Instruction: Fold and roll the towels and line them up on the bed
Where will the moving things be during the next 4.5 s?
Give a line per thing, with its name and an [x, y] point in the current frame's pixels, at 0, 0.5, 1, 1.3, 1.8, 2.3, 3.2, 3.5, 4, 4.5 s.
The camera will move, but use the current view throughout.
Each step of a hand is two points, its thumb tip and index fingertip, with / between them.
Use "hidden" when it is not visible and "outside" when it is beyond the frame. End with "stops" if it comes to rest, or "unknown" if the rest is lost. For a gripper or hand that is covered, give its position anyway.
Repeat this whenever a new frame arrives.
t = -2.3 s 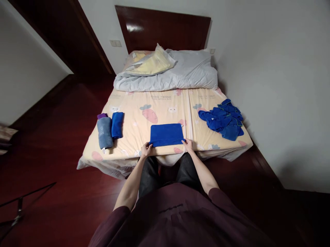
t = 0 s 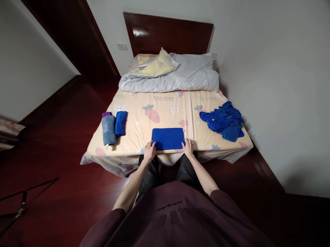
left hand: [155, 148]/[156, 142] [160, 152]/[162, 144] [158, 148]/[162, 142] [157, 149]/[161, 144] [154, 151]/[156, 145] [151, 150]/[152, 146] stops
right hand: [183, 143]/[183, 139] [176, 152]/[176, 145] [177, 147]/[178, 142] [179, 147]/[178, 146] [184, 149]/[181, 146] [183, 147]/[182, 145] [183, 145]/[186, 148] [183, 144]/[185, 148] [184, 143]/[184, 146] [183, 143]/[185, 144]

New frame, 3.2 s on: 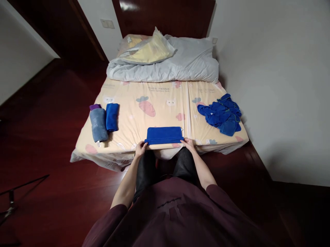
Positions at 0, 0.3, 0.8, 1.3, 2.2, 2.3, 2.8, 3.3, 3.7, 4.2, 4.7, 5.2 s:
left hand: [147, 143]/[147, 144] [147, 142]/[147, 144] [146, 141]/[147, 143] [147, 141]/[146, 142] [155, 144]/[157, 139] [154, 145]/[157, 139] [155, 143]/[158, 137] [152, 148]/[157, 143] [151, 146]/[153, 142] [149, 139]/[148, 139] stops
right hand: [181, 140]/[184, 143] [181, 139]/[183, 143] [182, 139]/[182, 141] [181, 138]/[183, 139] [175, 143]/[173, 139] [176, 144]/[173, 138] [176, 140]/[172, 137] [179, 146]/[173, 142] [179, 143]/[176, 140] [178, 138]/[178, 137] stops

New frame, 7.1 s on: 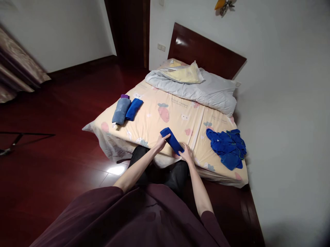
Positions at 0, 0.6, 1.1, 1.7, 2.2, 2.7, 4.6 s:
blue towel: [172, 141] [153, 124] [132, 110] [125, 108] [127, 108] [127, 108] [129, 109]
left hand: [170, 134]/[170, 133] [154, 122]/[153, 121] [130, 104]/[129, 104] [125, 100]/[125, 100] [126, 105]/[126, 101] [127, 108]/[125, 99] [149, 166]/[151, 169]
right hand: [180, 151]/[182, 143] [147, 132]/[152, 127] [126, 117]/[131, 112] [121, 112]/[125, 109] [122, 114]/[126, 108] [123, 115]/[127, 108] unknown

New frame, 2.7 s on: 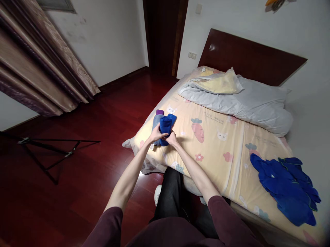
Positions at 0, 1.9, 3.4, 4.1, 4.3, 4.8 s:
blue towel: [165, 129] [172, 134] stops
blue towel: hidden hidden [252, 208] [229, 213] [235, 220] [265, 232]
left hand: [169, 133]/[166, 122] [186, 201]/[186, 203] [220, 217]/[221, 217] [191, 200]/[200, 200] [190, 194]/[196, 194] outside/[262, 245]

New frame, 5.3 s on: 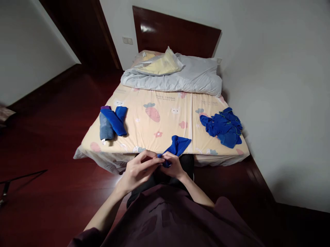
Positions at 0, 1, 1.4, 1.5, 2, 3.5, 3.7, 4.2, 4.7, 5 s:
blue towel: [174, 149] [140, 151] [119, 143] [122, 143] [150, 155] [165, 156] [165, 140] [166, 119] [167, 133] [168, 133]
left hand: [155, 163]/[164, 160] [115, 138]/[117, 131] unknown
right hand: [159, 165]/[160, 164] [179, 139]/[177, 139] [192, 148]/[190, 145] [196, 150]/[194, 148] [201, 158]/[206, 158] [220, 140]/[221, 140] [217, 123]/[217, 124] [215, 126]/[214, 124] [202, 147]/[200, 147] [203, 148]/[201, 147]

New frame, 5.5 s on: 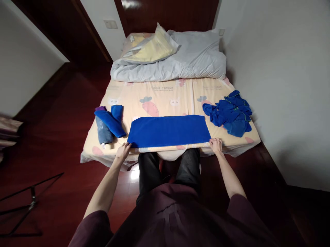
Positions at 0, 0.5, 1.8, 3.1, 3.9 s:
left hand: [129, 148]/[132, 145] [143, 132]/[145, 128] [152, 137]/[153, 130] [152, 125]/[153, 121] [137, 116]/[136, 116]
right hand: [211, 142]/[208, 143] [192, 133]/[190, 129] [189, 132]/[187, 127] [201, 131]/[200, 125] [201, 130]/[200, 125]

